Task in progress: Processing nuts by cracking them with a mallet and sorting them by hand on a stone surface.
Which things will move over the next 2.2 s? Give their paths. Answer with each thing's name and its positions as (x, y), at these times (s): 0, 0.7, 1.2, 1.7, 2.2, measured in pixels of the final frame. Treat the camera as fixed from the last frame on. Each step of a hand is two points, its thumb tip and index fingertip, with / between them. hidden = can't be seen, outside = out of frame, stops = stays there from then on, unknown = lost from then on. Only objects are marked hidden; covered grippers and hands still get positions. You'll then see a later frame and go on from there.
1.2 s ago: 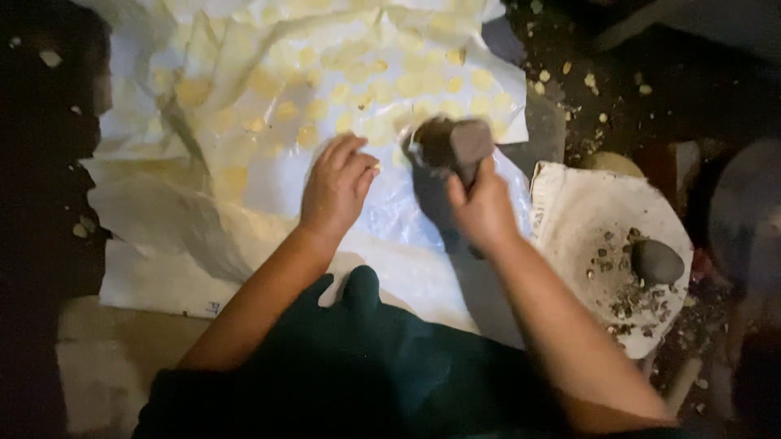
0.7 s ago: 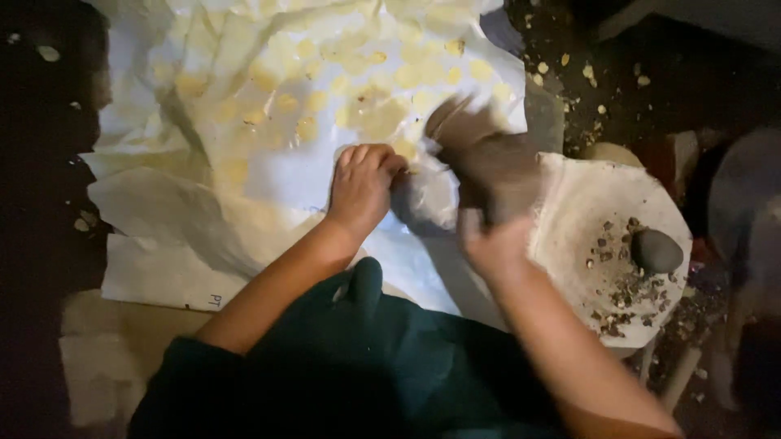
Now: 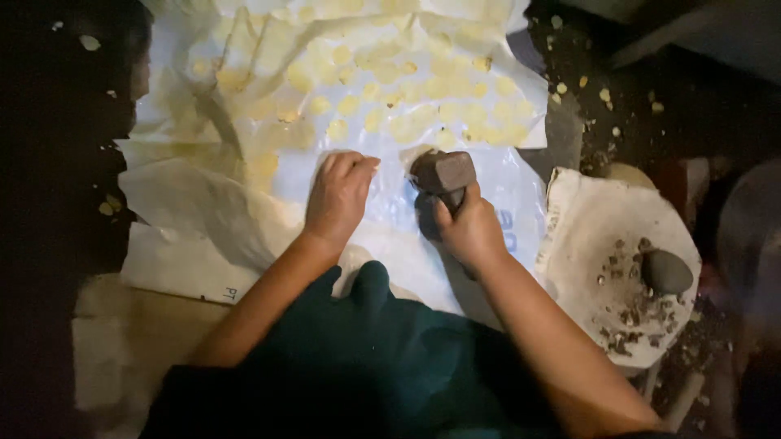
dark block-headed mallet: (444, 177) (514, 119) (428, 173) (433, 180) (424, 161)
small pale nut kernel: hidden (393, 178) (379, 173) (363, 168) (363, 168)
left hand: (373, 167)/(376, 159) (394, 181)/(388, 170) (369, 164)/(365, 161) (365, 176)/(365, 158) (366, 168)/(362, 162)
right hand: (437, 201)/(458, 194) (481, 182)/(487, 170) (427, 208)/(450, 192) (434, 215)/(455, 200) (426, 199)/(445, 179)

